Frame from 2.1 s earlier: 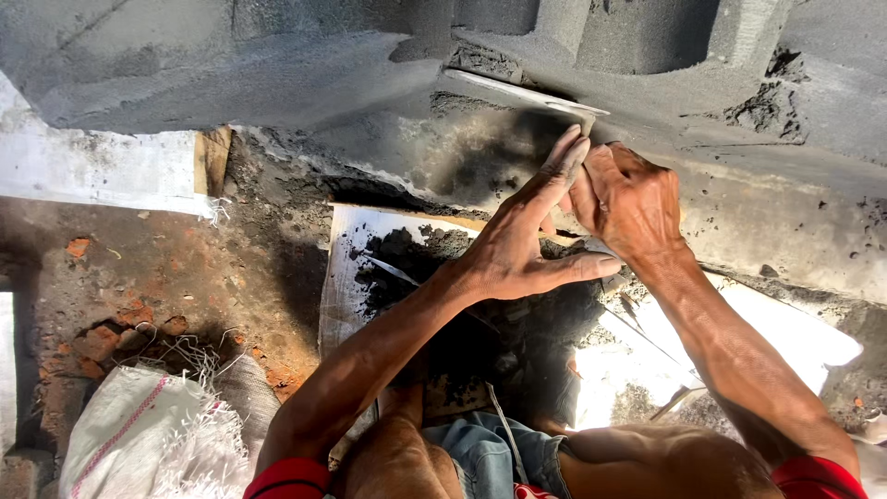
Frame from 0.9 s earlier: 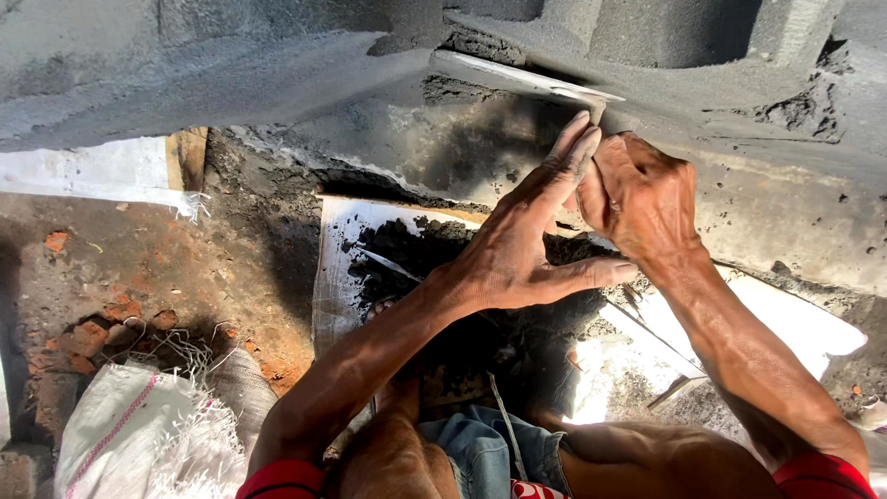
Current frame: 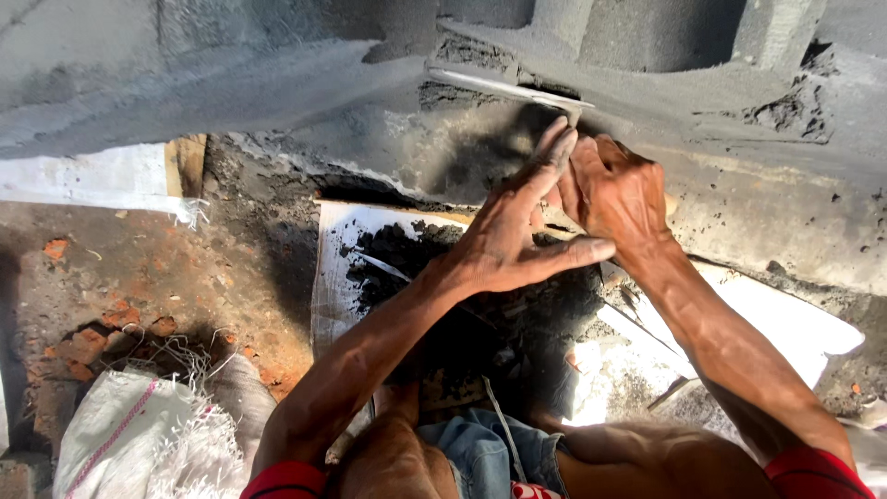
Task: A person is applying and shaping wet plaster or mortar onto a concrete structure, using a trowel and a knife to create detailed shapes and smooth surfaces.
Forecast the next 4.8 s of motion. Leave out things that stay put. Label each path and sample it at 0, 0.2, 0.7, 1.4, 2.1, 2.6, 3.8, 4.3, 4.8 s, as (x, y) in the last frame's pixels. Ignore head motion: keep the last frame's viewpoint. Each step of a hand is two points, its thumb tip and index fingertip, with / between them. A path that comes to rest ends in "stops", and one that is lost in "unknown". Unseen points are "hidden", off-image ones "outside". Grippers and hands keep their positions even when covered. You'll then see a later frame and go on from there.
flat steel trowel with wooden handle: (543, 100) (538, 96) (534, 96) (536, 100) (596, 123) (558, 304) (669, 302) (581, 278) (398, 201)
left hand: (604, 249)/(574, 123) (597, 238)/(564, 118) (594, 239)/(563, 117) (607, 231)/(576, 110) (675, 305)/(633, 163) (486, 373)/(507, 356) (441, 331)/(452, 284) (363, 341)/(394, 284) (308, 363)/(335, 279)
right hand: (569, 157)/(579, 154) (566, 151)/(577, 142) (568, 153)/(574, 127) (561, 160)/(576, 156) (600, 183)/(611, 174) (595, 336)/(591, 330) (689, 358)/(701, 344) (616, 389)/(626, 351) (385, 274)/(357, 269)

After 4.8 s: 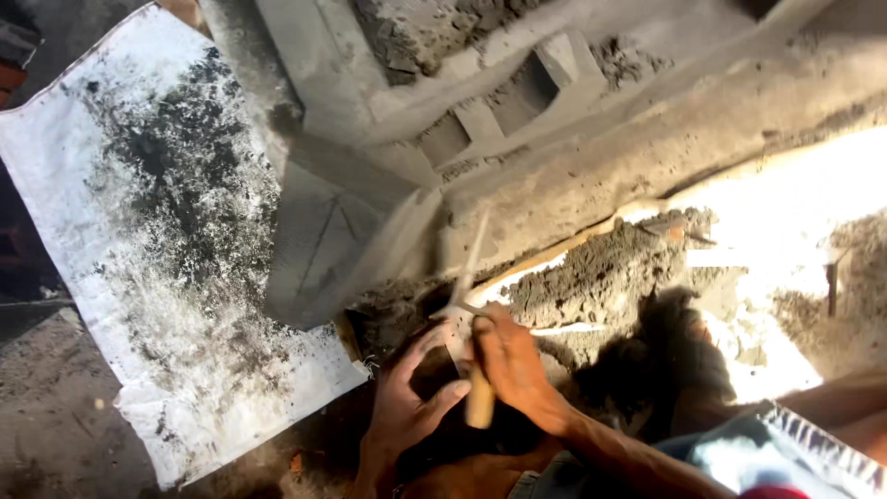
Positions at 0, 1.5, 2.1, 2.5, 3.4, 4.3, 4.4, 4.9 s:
flat steel trowel with wooden handle: (463, 281) (407, 265) stops
left hand: (466, 384)/(454, 335) (454, 356)/(417, 298) (453, 358)/(415, 300) (451, 351)/(417, 295) (454, 346)/(417, 293) stops
right hand: (482, 326)/(466, 336) (408, 298)/(403, 311) (408, 300)/(404, 312) (409, 299)/(406, 317) (409, 301)/(406, 315) (412, 292)/(408, 308) stops

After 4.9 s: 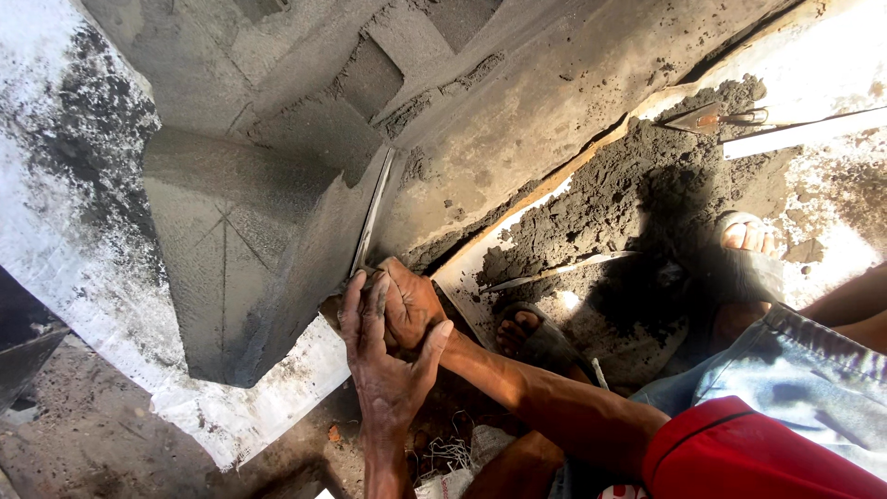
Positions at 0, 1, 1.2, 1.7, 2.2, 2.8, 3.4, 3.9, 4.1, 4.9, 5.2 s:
flat steel trowel with wooden handle: (363, 241) (374, 234) (375, 232) (381, 233) (364, 254) (379, 241) (509, 200) (469, 88) (472, 82) stops
left hand: (446, 325)/(381, 278) (447, 308)/(386, 265) (447, 301)/(384, 259) (456, 303)/(393, 258) (447, 341)/(376, 291) (452, 315)/(397, 269) (547, 325)/(499, 258) (559, 202)/(457, 133) (555, 190)/(456, 122) (547, 176)/(441, 119) (550, 180)/(442, 119)
right hand: (385, 277)/(386, 293) (381, 267)/(374, 278) (382, 260)/(373, 268) (384, 259)/(370, 262) (377, 294)/(381, 308) (407, 282)/(395, 296) (563, 227)/(594, 233) (538, 111)/(542, 91) (542, 102)/(544, 84) (531, 100)/(540, 86) (539, 95)/(553, 86)

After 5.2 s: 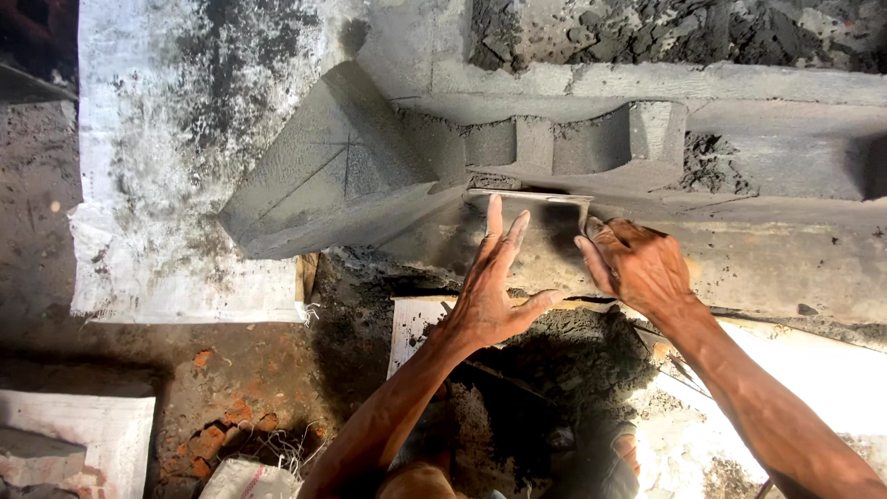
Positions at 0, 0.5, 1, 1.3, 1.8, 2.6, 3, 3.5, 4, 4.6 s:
flat steel trowel with wooden handle: (557, 198) (552, 197) (548, 198) (545, 199) (542, 199) (540, 203) (558, 291) (418, 249) (392, 234) (398, 235)
left hand: (560, 297)/(523, 207) (560, 297)/(524, 208) (550, 291)/(518, 212) (549, 288)/(515, 211) (546, 285)/(513, 211) (550, 286)/(518, 214) (514, 394)/(522, 331) (421, 371)/(423, 291) (412, 349)/(413, 274) (421, 340)/(421, 269)
right hand: (585, 243)/(596, 246) (575, 239)/(595, 249) (570, 237)/(591, 254) (569, 238)/(575, 232) (566, 239)/(570, 230) (564, 247)/(575, 241) (579, 327)/(587, 322) (392, 316)/(392, 311) (371, 286)/(373, 283) (377, 271)/(378, 272)

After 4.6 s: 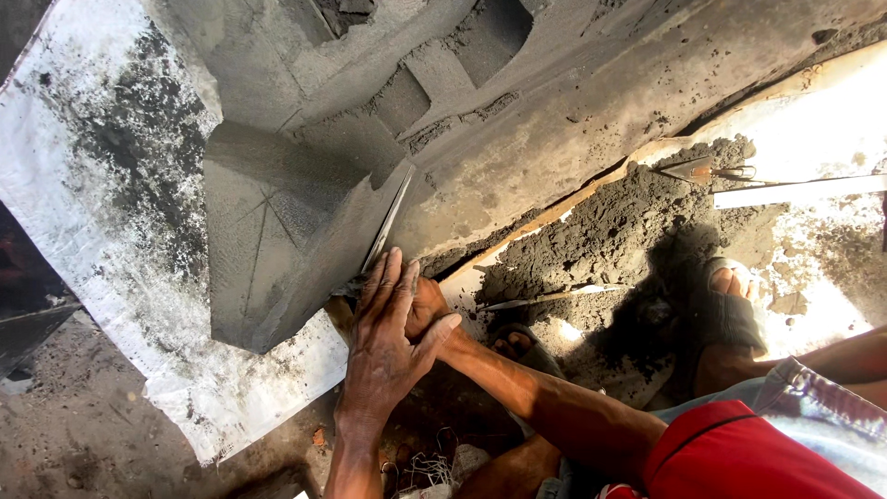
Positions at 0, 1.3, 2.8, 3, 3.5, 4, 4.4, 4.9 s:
flat steel trowel with wooden handle: (378, 243) (525, 243) (733, 148) (744, 166) (727, 148) (797, 113) stops
thin double-ended sculpting knife: (554, 297) (554, 297) (554, 297) (554, 297) (554, 297) (554, 297) (554, 297) (599, 273)
left hand: (456, 320)/(413, 259) (496, 320)/(484, 271) (573, 422)/(565, 403) (565, 355)/(534, 324) (552, 343)/(534, 314) (579, 324)/(562, 312) (543, 314)/(525, 304) (545, 298)/(547, 290)
right hand: (388, 283)/(390, 283) (543, 277)/(540, 284) (812, 155)/(775, 135) (810, 160)/(819, 150) (817, 139)/(808, 133) (840, 139)/(818, 120) (784, 193)/(773, 197) (786, 212)/(802, 209)

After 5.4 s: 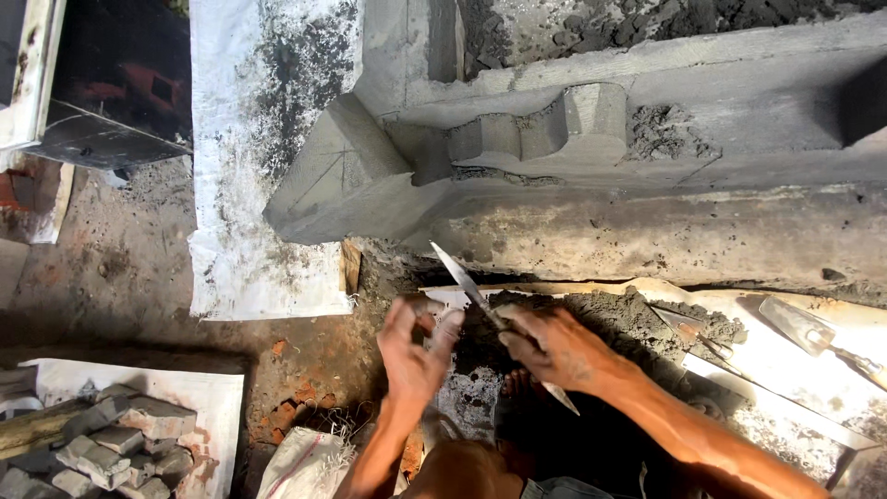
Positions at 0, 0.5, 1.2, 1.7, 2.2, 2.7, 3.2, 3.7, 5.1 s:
thin double-ended sculpting knife: (499, 324) (490, 311) (427, 244) (427, 238) (423, 238) (413, 235) (425, 238) (420, 236) (414, 256)
left hand: (468, 320)/(457, 319) (414, 254)/(431, 268) (432, 209)/(447, 201) (428, 203)/(444, 197) (425, 197)/(441, 196) (417, 192)/(435, 179) (421, 198)/(439, 189) (421, 193)/(438, 185) (420, 214)/(437, 204)
right hand: (509, 351)/(487, 320) (495, 321)/(475, 285) (444, 238)/(427, 203) (445, 232)/(430, 203) (445, 221)/(430, 196) (439, 222)/(421, 185) (440, 214)/(427, 190) (445, 212)/(431, 184) (445, 223)/(432, 195)

